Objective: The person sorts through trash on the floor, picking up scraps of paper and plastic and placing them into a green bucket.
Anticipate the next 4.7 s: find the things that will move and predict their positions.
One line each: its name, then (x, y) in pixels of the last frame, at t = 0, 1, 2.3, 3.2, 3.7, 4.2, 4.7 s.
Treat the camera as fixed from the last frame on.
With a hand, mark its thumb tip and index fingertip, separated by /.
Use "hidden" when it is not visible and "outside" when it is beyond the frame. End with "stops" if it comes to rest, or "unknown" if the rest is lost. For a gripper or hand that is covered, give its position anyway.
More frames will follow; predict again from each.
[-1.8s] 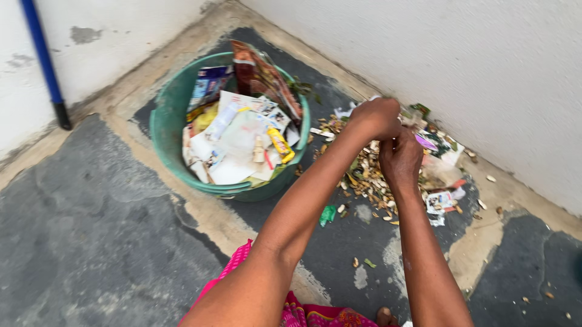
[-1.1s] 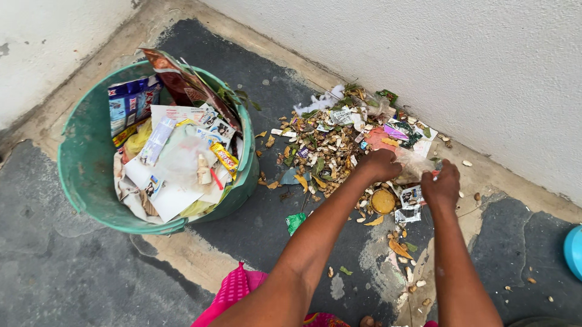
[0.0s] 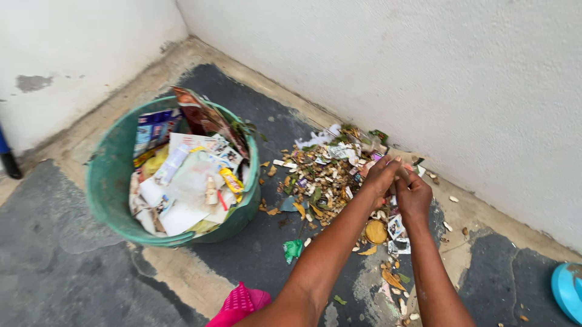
translucent beige plastic bag: (401, 162) (303, 103) (308, 117) (196, 158) (221, 150) (218, 157) (191, 172)
salmon-orange wrapper: (368, 168) (306, 155) hidden (294, 150) stops
left hand: (398, 161)/(390, 159) (302, 99)/(313, 94) (283, 141)/(286, 134) (182, 110)/(200, 133) (208, 170)/(207, 162) (218, 171)/(210, 156) (253, 110)/(250, 114)
right hand: (398, 178)/(396, 171) (310, 159)/(300, 148) (333, 97)/(325, 89) (208, 151)/(192, 146) (225, 194)/(218, 176) (220, 200)/(209, 181) (265, 151)/(258, 143)

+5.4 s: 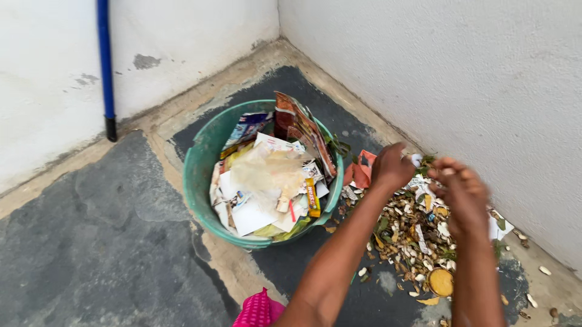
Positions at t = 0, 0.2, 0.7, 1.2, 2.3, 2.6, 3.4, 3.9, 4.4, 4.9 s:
salmon-orange wrapper: (361, 170) (361, 170) (354, 166) (356, 167) (439, 151) (383, 146) (298, 162) (284, 168) (280, 170) (279, 169)
left hand: (410, 156)/(405, 140) (367, 176)/(354, 166) (351, 180)/(331, 169) (351, 181)/(339, 167) (430, 144)/(435, 140) (385, 125)/(392, 116) (309, 144)/(313, 145) (297, 145)/(301, 149) (275, 144)/(269, 129) (287, 170)/(294, 160)
right hand: (443, 172)/(440, 165) (389, 182)/(392, 172) (356, 173)/(369, 147) (354, 177)/(358, 163) (433, 161)/(436, 154) (390, 136)/(387, 126) (295, 178)/(298, 146) (283, 182)/(292, 153) (283, 205)/(276, 170) (284, 209)/(290, 189)

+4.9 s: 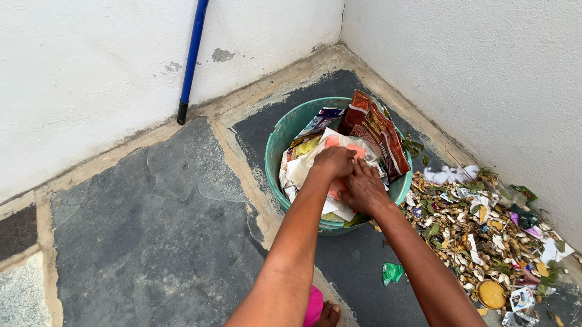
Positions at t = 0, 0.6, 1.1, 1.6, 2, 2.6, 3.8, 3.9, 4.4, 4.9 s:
left hand: (350, 161)/(355, 153) (346, 192)/(350, 161) (347, 194)/(349, 159) (355, 152)/(362, 127) (407, 117)/(415, 89) (483, 161)/(499, 139) (454, 191)/(460, 179) (450, 194)/(457, 184) (447, 207)/(454, 194) (438, 197)/(435, 197)
right hand: (344, 196)/(349, 180) (339, 205)/(339, 181) (343, 206)/(343, 175) (365, 174)/(363, 151) (401, 150)/(410, 126) (505, 179)/(514, 157) (475, 216)/(487, 201) (469, 211)/(482, 197) (445, 205)/(462, 181) (451, 212)/(452, 206)

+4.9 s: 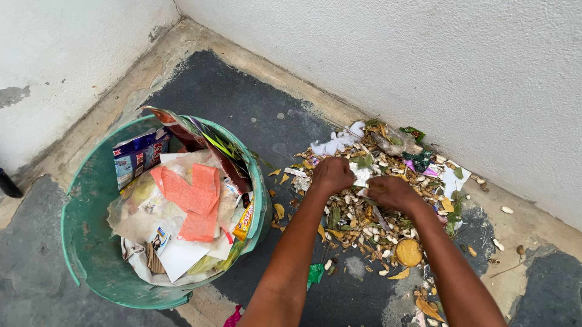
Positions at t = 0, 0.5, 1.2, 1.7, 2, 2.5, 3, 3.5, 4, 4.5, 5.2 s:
crumpled clear plastic wrapper: (394, 141) (394, 141) (392, 145) (427, 177) (436, 186) (398, 216) (313, 186) (165, 231) (187, 220) (201, 192) (216, 196)
left hand: (349, 179)/(348, 179) (343, 162)/(349, 148) (359, 157)/(359, 155) (415, 164)/(414, 156) (423, 171)/(427, 159) (398, 170)/(402, 160) (320, 164)/(313, 137) (206, 184)/(215, 170) (222, 190)/(210, 185) (217, 181)/(209, 156) (218, 204)/(223, 186)
right hand: (366, 194)/(369, 182) (388, 173)/(382, 158) (398, 170)/(396, 160) (436, 185)/(429, 181) (446, 187)/(452, 179) (412, 179)/(415, 150) (341, 157)/(349, 142) (210, 198)/(203, 193) (210, 238)/(211, 232) (225, 232)/(221, 198) (231, 230)/(224, 195)

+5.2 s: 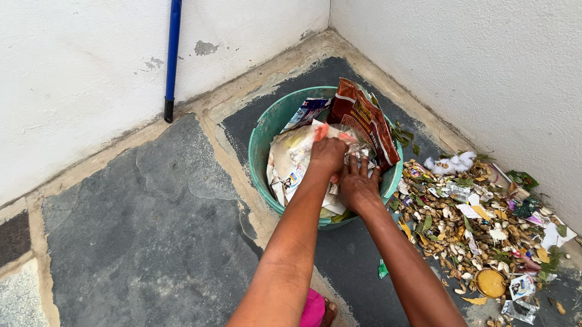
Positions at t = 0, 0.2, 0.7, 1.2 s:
left hand: (335, 166)/(341, 155) (332, 180)/(349, 152) (337, 175)/(352, 149) (346, 162)/(352, 135)
right hand: (345, 186)/(345, 160) (343, 188)/(337, 171) (343, 187)/(335, 172) (342, 178)/(355, 152)

